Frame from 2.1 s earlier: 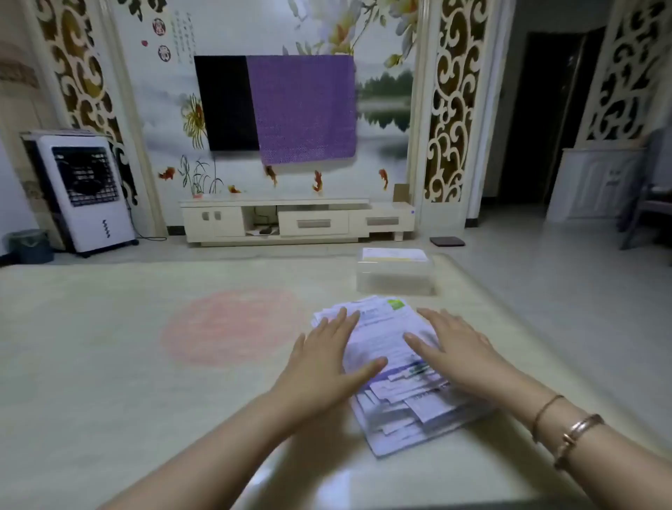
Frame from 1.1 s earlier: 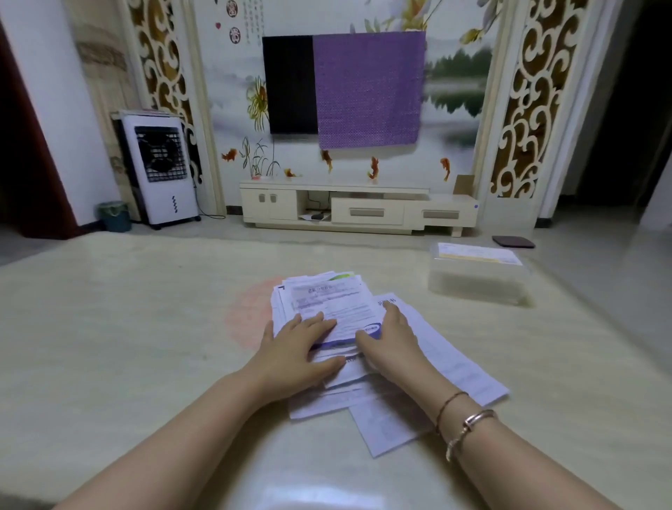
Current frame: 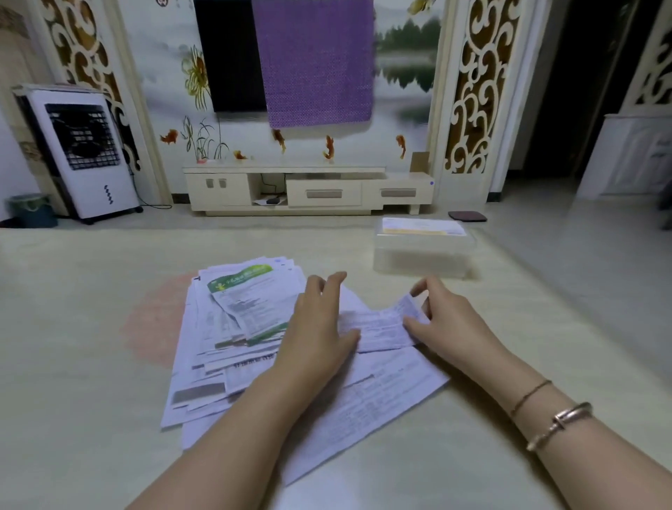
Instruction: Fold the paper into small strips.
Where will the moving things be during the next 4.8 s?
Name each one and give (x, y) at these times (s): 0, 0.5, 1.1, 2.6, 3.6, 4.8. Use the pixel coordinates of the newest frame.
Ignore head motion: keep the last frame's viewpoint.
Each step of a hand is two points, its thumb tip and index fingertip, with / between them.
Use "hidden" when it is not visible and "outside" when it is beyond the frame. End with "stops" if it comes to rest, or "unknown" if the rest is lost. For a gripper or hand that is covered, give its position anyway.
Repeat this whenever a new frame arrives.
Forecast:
leaflet with blue stripe: (378, 327) (388, 330) (386, 338) (378, 343) (398, 279) (399, 287)
leaflet with green header: (255, 302) (255, 302) (255, 302) (255, 302) (288, 294) (385, 325)
left hand: (354, 325)/(348, 271) (371, 337)/(377, 331) (360, 328)/(364, 306) (376, 336)/(370, 293) (332, 296)/(321, 295) (368, 324)/(351, 282)
right hand: (406, 315)/(411, 296) (404, 348)/(393, 325) (410, 334)/(415, 316) (391, 349)/(387, 317) (408, 297)/(406, 295) (408, 318)/(430, 336)

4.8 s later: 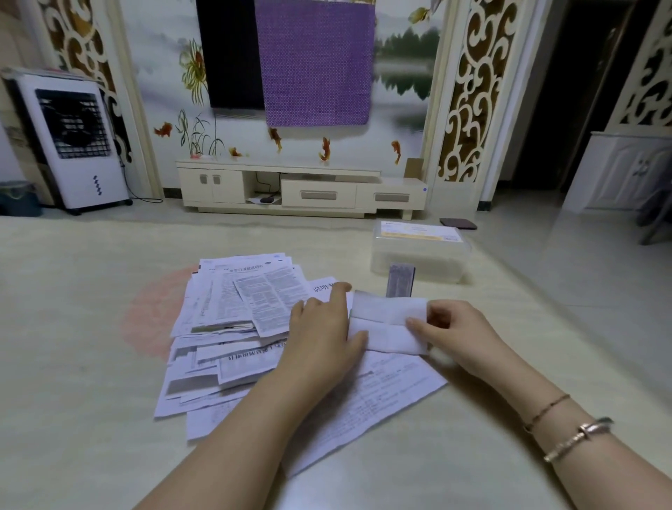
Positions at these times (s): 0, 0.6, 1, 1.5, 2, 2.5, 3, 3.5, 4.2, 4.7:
leaflet with green header: (387, 324) (394, 335) (397, 334) (398, 340) (401, 339) (382, 335) (392, 339) (434, 308) (438, 300) (438, 300)
white leaflet with dense text columns: (273, 299) (273, 299) (273, 299) (273, 299) (273, 299) (273, 299) (273, 299) (285, 295) (380, 338) (375, 329)
left hand: (367, 323)/(351, 283) (389, 347)/(369, 335) (370, 318)/(373, 316) (388, 331)/(390, 329) (375, 327)/(385, 327) (371, 338)/(372, 311) (359, 320)/(371, 298) (329, 316)/(320, 292) (375, 342)/(373, 328) (358, 335)/(344, 297)
right hand: (406, 319)/(427, 337) (390, 353)/(393, 323) (409, 324)/(406, 325) (403, 335)/(405, 314) (422, 345)/(405, 337) (387, 341)/(388, 315) (395, 347)/(382, 332) (429, 317)/(430, 312) (387, 336)/(384, 334) (396, 327)/(405, 326)

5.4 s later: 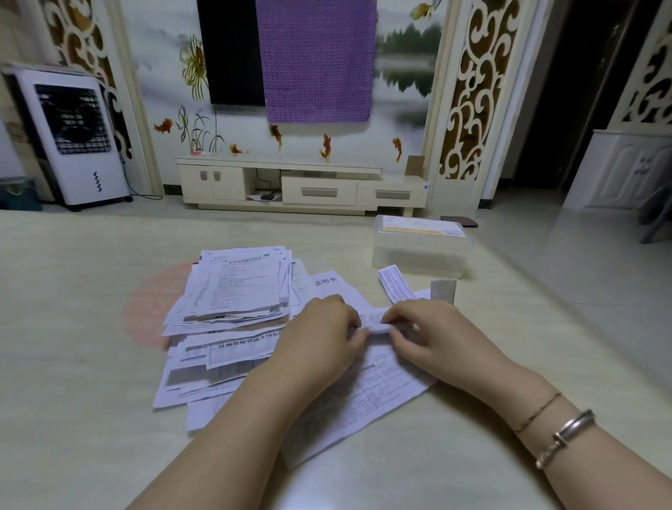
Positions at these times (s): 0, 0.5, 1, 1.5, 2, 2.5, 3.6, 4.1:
white leaflet with dense text columns: (376, 321) (377, 329) (379, 332) (381, 336) (390, 330) (381, 333) (392, 288) (456, 303)
small white printed leaflet: (246, 284) (246, 284) (246, 284) (246, 284) (246, 284) (246, 284) (246, 284) (244, 269)
left hand: (368, 320)/(362, 324) (354, 311)/(356, 294) (364, 321)/(356, 320) (338, 336)/(353, 325) (379, 340)/(383, 341) (365, 341)/(370, 331) (308, 270)/(324, 265) (281, 297)/(272, 268)
right hand: (391, 328)/(385, 326) (392, 322)/(396, 324) (393, 327)/(390, 325) (397, 346)/(389, 332) (399, 335)/(394, 331) (386, 341)/(385, 319) (414, 287)/(401, 283) (466, 301)/(462, 307)

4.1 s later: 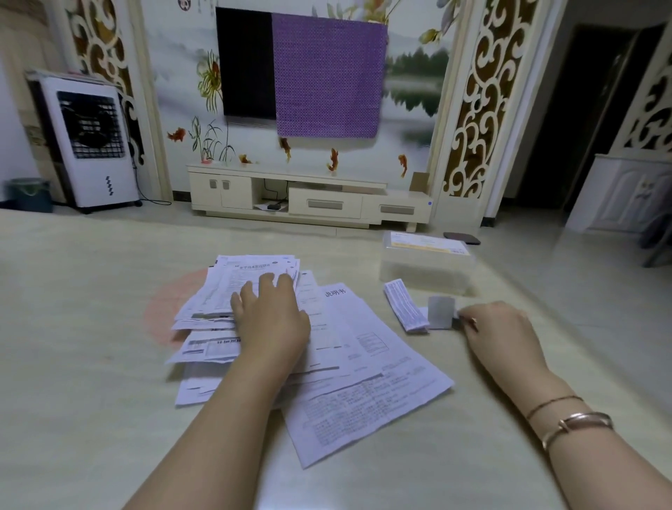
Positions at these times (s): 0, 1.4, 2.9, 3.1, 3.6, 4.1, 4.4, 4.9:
small white printed leaflet: (262, 279) (382, 337) (391, 346) (393, 347) (379, 345) (402, 355) (384, 309) (373, 288)
left hand: (295, 306)/(287, 278) (364, 344)/(358, 299) (378, 343)/(380, 341) (369, 341)/(382, 345) (354, 327)/(375, 316) (369, 335)/(375, 323) (312, 288)/(322, 273) (276, 306)/(273, 291)
right hand: (470, 317)/(466, 323) (402, 337)/(425, 338) (408, 358)/(395, 340) (420, 355)/(399, 348) (383, 352)/(396, 347) (392, 359)/(385, 359) (404, 315)/(398, 310) (388, 298)/(388, 304)

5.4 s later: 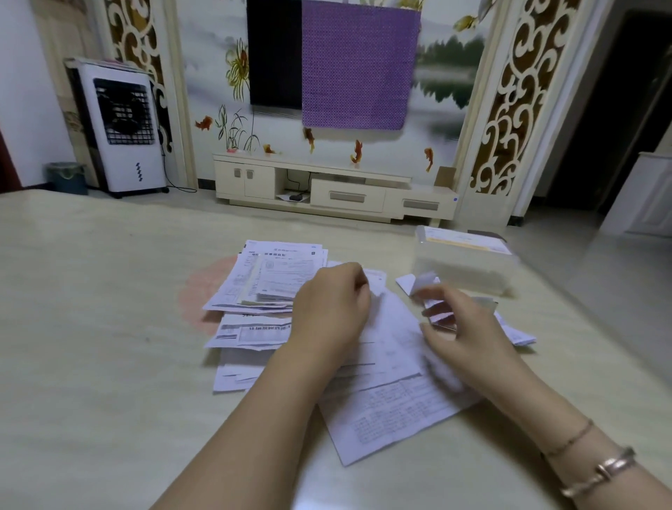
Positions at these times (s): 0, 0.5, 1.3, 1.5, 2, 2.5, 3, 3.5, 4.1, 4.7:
small white printed leaflet: (370, 282) (399, 327) (399, 341) (402, 344) (402, 335) (410, 337) (405, 340) (406, 345) (410, 316) (414, 289)
small white printed slip: (284, 277) (284, 277) (284, 277) (284, 277) (284, 277) (284, 277) (284, 277) (284, 277) (286, 272) (381, 298)
left hand: (359, 282)/(364, 287) (424, 344)/(393, 296) (391, 340)/(388, 330) (395, 344)/(386, 330) (382, 325)/(390, 307) (392, 331)/(401, 331) (389, 329)/(404, 316) (392, 330)/(400, 313) (310, 304)/(307, 292) (369, 293)/(378, 295)
right hand: (424, 321)/(413, 295) (421, 338)/(420, 338) (407, 350)/(413, 333) (414, 351)/(410, 340) (422, 333)/(428, 324) (432, 344)/(412, 329) (405, 341)/(420, 336) (408, 354)/(405, 342) (425, 292)/(422, 293) (423, 300)/(407, 277)

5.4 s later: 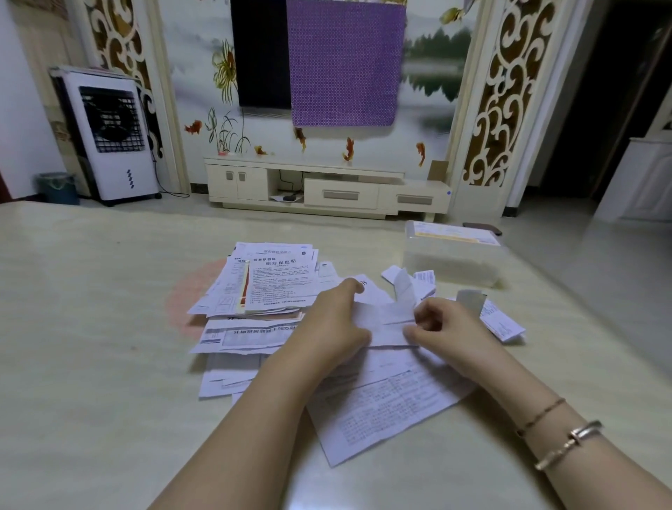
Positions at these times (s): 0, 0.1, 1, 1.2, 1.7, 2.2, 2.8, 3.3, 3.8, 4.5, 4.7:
small white printed slip: (382, 324) (382, 327) (390, 328) (386, 332) (395, 335) (385, 334) (380, 337) (402, 293) hidden hidden hidden
white slip with bold heading: (281, 284) (281, 284) (281, 284) (281, 284) (281, 284) (281, 284) (281, 284) (281, 284) (308, 277) (374, 303) (374, 318)
left hand: (364, 331)/(366, 285) (363, 332)/(366, 285) (362, 316)/(374, 317) (365, 324)/(369, 309) (374, 328)/(381, 328) (368, 326)/(381, 320) (369, 321)/(369, 309) (325, 283)/(334, 265) (304, 293)/(313, 295) (352, 312)/(346, 286) (349, 321)/(344, 267)
right hand: (407, 329)/(413, 327) (405, 330)/(411, 319) (406, 323)/(405, 324) (401, 331)/(407, 319) (412, 342)/(396, 329) (386, 335)/(393, 330) (383, 343)/(377, 334) (401, 296)/(412, 308) (395, 309)/(380, 298) (396, 309)/(402, 310) (394, 319)/(407, 293)

